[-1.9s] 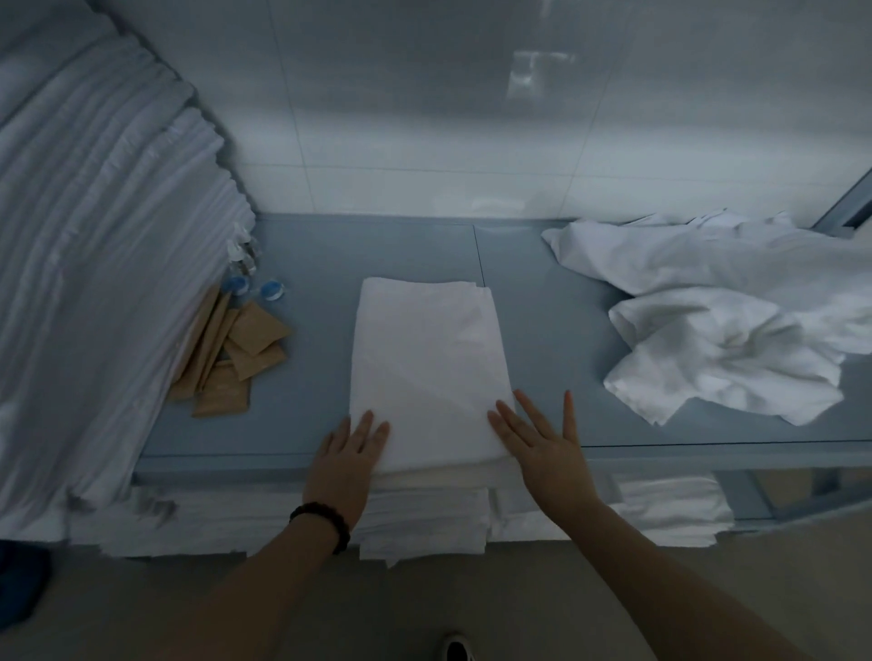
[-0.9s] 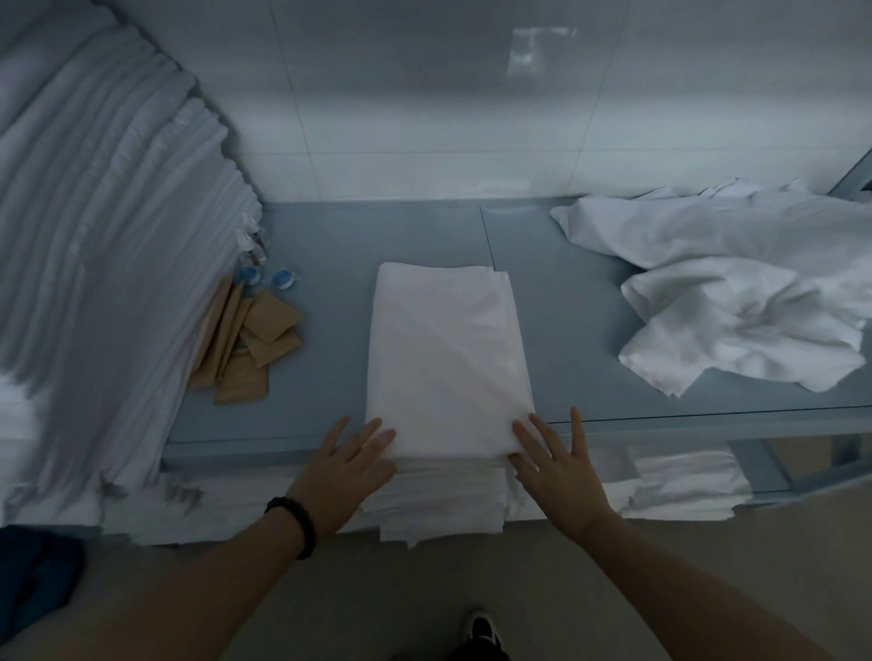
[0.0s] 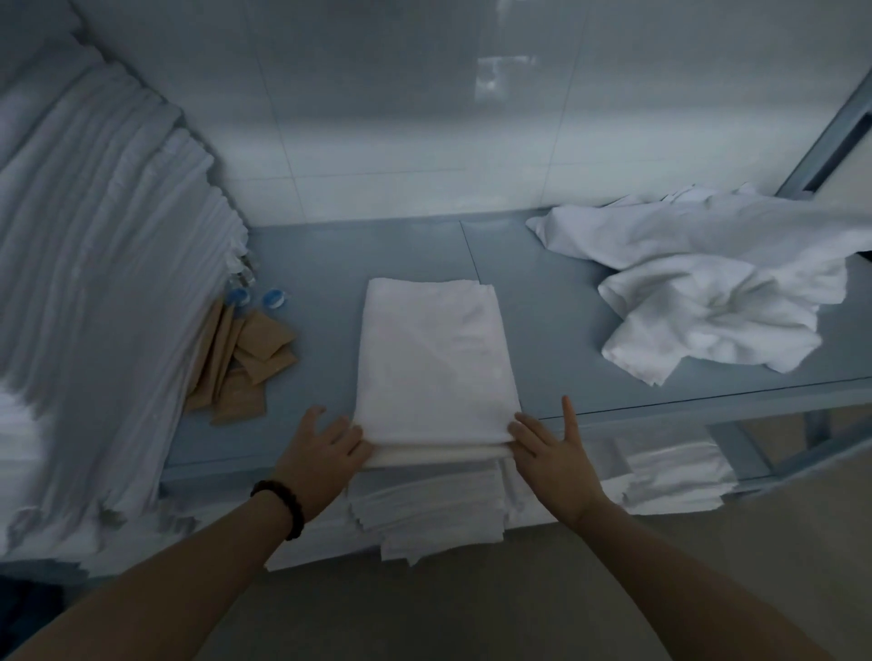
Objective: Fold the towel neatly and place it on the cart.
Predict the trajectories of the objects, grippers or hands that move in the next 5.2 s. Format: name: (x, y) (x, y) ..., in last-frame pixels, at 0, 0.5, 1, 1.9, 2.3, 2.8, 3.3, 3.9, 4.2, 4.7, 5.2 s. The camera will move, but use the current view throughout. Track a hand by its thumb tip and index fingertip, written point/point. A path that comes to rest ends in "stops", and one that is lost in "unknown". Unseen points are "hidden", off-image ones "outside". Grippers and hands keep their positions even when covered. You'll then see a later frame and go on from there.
white towel: (435, 368) (459, 399) (602, 529) (559, 436) (528, 491) (513, 476) (525, 470) (527, 437) (589, 470) (515, 455) (459, 398)
left hand: (325, 453)/(345, 448) (349, 385)/(351, 377) (403, 361)/(409, 350) (414, 419)/(400, 405) (387, 429)/(376, 410) (376, 407)/(356, 387) (359, 375)/(325, 377) (379, 369)/(366, 343) (415, 338)/(405, 344) (407, 328)/(386, 332) (378, 292)/(378, 300)
right hand: (527, 454)/(521, 446) (572, 418)/(564, 404) (802, 353)/(777, 344) (681, 329)/(677, 324) (646, 370)/(648, 363) (635, 364)/(638, 359) (674, 316)/(649, 277) (712, 290)/(688, 271) (783, 287)/(760, 280) (605, 295)/(590, 290) (504, 282)/(499, 288)

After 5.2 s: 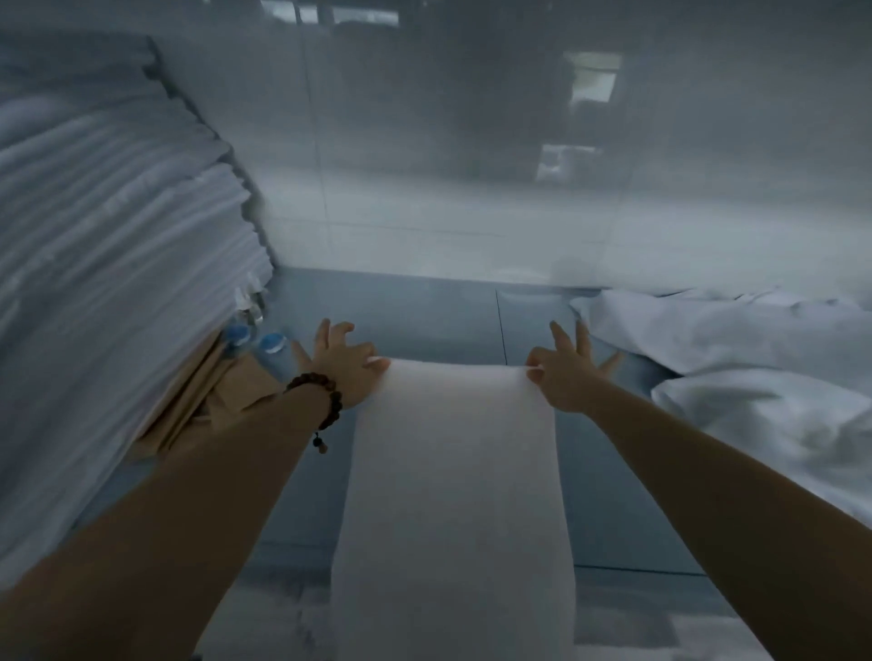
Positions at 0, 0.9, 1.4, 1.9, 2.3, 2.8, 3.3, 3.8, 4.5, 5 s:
white towel: (454, 504) (454, 510) (453, 482) (447, 464) (447, 464) (447, 464) (447, 464) (460, 546) (457, 509) (452, 516)
left hand: (377, 355)/(378, 363) (443, 488)/(425, 434) (442, 430)/(427, 388) (411, 488)/(417, 442) (398, 512)/(406, 460) (337, 626)/(386, 512) outside/(377, 549) outside (373, 439)/(351, 450) (374, 439)/(350, 432)
right hand: (532, 367)/(525, 372) (463, 486)/(473, 438) (458, 429)/(461, 393) (454, 488)/(456, 441) (501, 487)/(503, 442) (523, 636)/(506, 518) outside/(528, 565) outside (539, 450)/(554, 463) (532, 465)/(538, 474)

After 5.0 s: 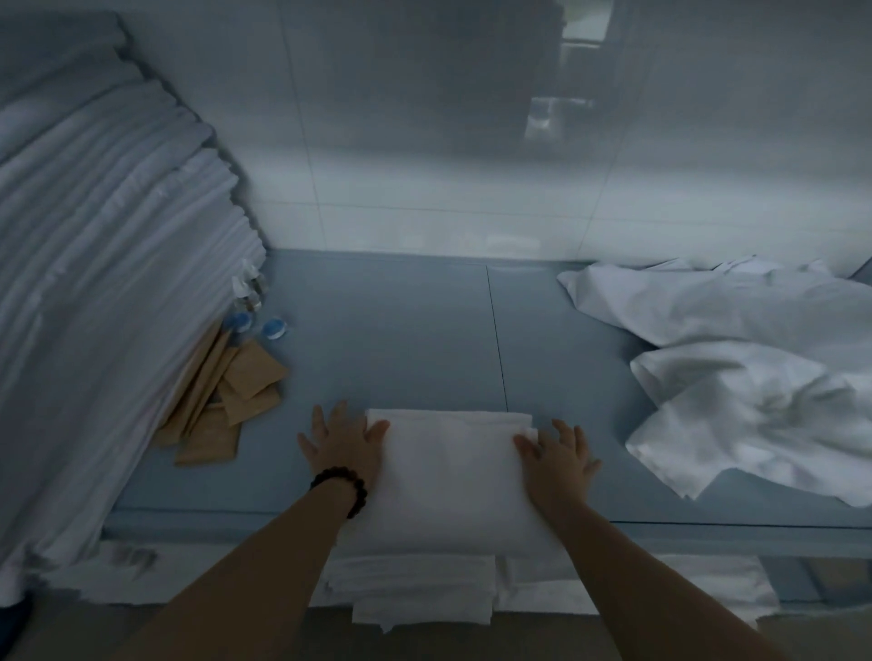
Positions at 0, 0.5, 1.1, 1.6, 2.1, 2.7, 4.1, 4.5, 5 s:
white towel: (450, 480) (450, 479) (434, 446) (427, 448) (427, 446) (426, 449) (321, 452) (324, 451) (318, 443)
left hand: (378, 418)/(355, 412) (443, 475)/(440, 439) (423, 440)/(415, 401) (419, 452)/(399, 406) (407, 429)/(399, 387) (406, 439)/(380, 400) (280, 435)/(263, 391) (281, 434)/(261, 391) (272, 431)/(250, 400)
right hand: (520, 436)/(526, 442) (450, 473)/(448, 438) (429, 440)/(428, 402) (446, 447)/(460, 405) (414, 435)/(408, 400) (420, 438)/(436, 396) (301, 444)/(331, 405) (302, 442)/(330, 399) (341, 429)/(364, 396)

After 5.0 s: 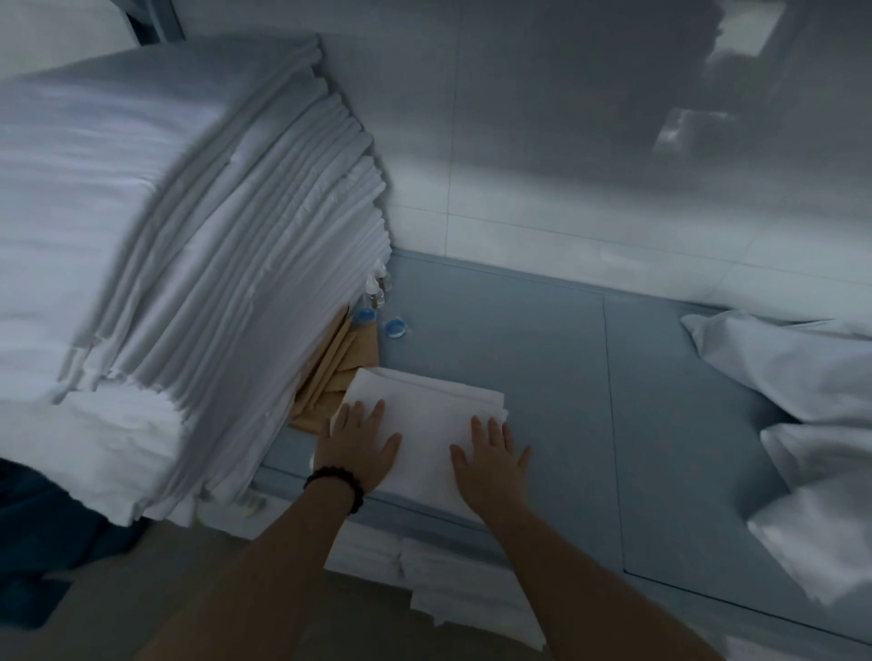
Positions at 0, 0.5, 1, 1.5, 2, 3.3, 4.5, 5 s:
white towel: (416, 440) (393, 428) stops
white towel: (817, 504) (817, 504) (817, 504) (817, 504) (817, 504) outside (654, 499) (653, 499)
left hand: (394, 429)/(376, 396) (488, 439)/(459, 396) (583, 469)/(558, 419) (698, 504)/(667, 446) outside outside (703, 584)/(697, 515) (711, 457)/(690, 444)
right hand: (457, 441)/(477, 413) (563, 457)/(580, 434) (677, 493)/(689, 472) (788, 525)/(800, 501) outside outside (712, 535)/(714, 526) (782, 612)/(827, 507)

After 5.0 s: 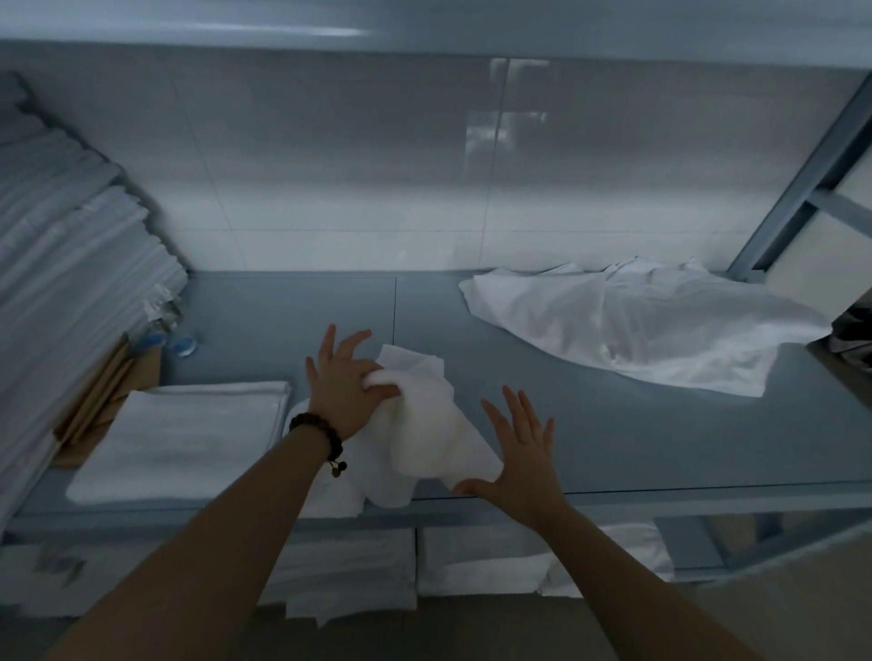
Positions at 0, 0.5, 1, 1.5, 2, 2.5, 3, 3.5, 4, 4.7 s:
white towel: (402, 433) (384, 425) (351, 428) (375, 434) (399, 428) (422, 428) (418, 444) (426, 424) (432, 435) (438, 456)
left hand: (397, 382)/(387, 377) (364, 355)/(361, 351) (449, 416)/(429, 388) (392, 382)/(401, 376) (356, 400)/(357, 394) (320, 403)/(316, 400) (429, 362)/(432, 365) (385, 387)/(387, 362) (418, 371)/(415, 378) (441, 375)/(443, 365)
right hand: (450, 483)/(484, 397) (497, 436)/(488, 418) (440, 384)/(442, 377) (459, 383)/(457, 379) (517, 337)/(517, 329) (585, 333)/(584, 332) (440, 396)/(435, 388) (481, 353)/(479, 348) (461, 366)/(457, 360) (435, 365)/(440, 368)

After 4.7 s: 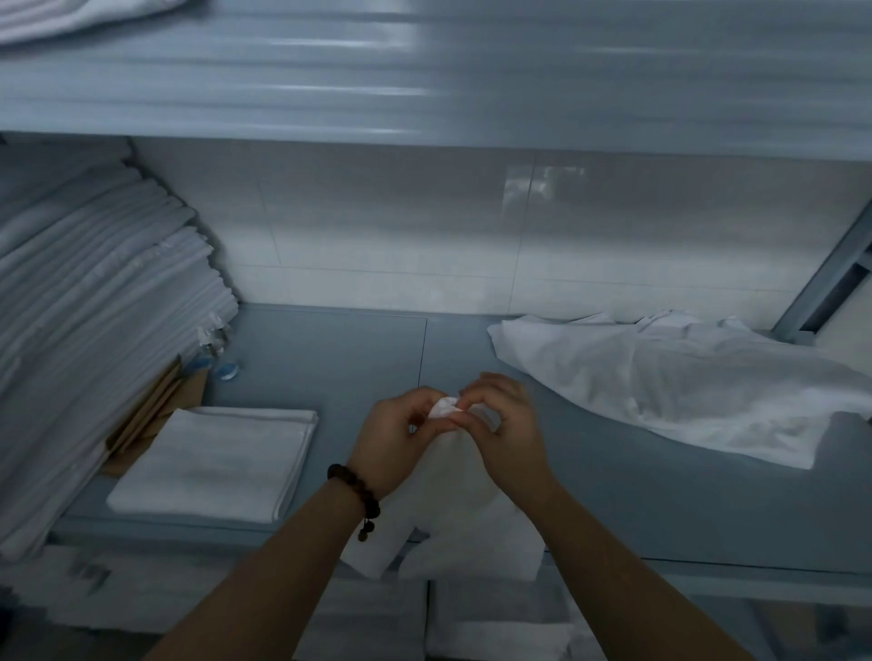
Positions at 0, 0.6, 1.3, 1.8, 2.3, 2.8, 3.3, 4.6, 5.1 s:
white towel: (450, 497) (443, 491) (441, 488) (426, 472) (432, 475) (438, 475) (442, 450) (479, 441) (490, 457)
left hand: (457, 416)/(459, 406) (428, 400)/(424, 405) (431, 382)/(430, 393) (355, 357)/(358, 362) (309, 374)/(309, 384) (295, 374)/(295, 374) (291, 368)/(295, 366) (348, 366)/(349, 363) (468, 408)/(475, 398)
right hand: (451, 405)/(456, 408) (474, 421)/(475, 412) (470, 410)/(471, 410) (522, 432)/(517, 429) (551, 469)/(551, 472) (587, 468)/(591, 469) (636, 403)/(633, 400) (665, 378)/(670, 379) (539, 415)/(543, 436)

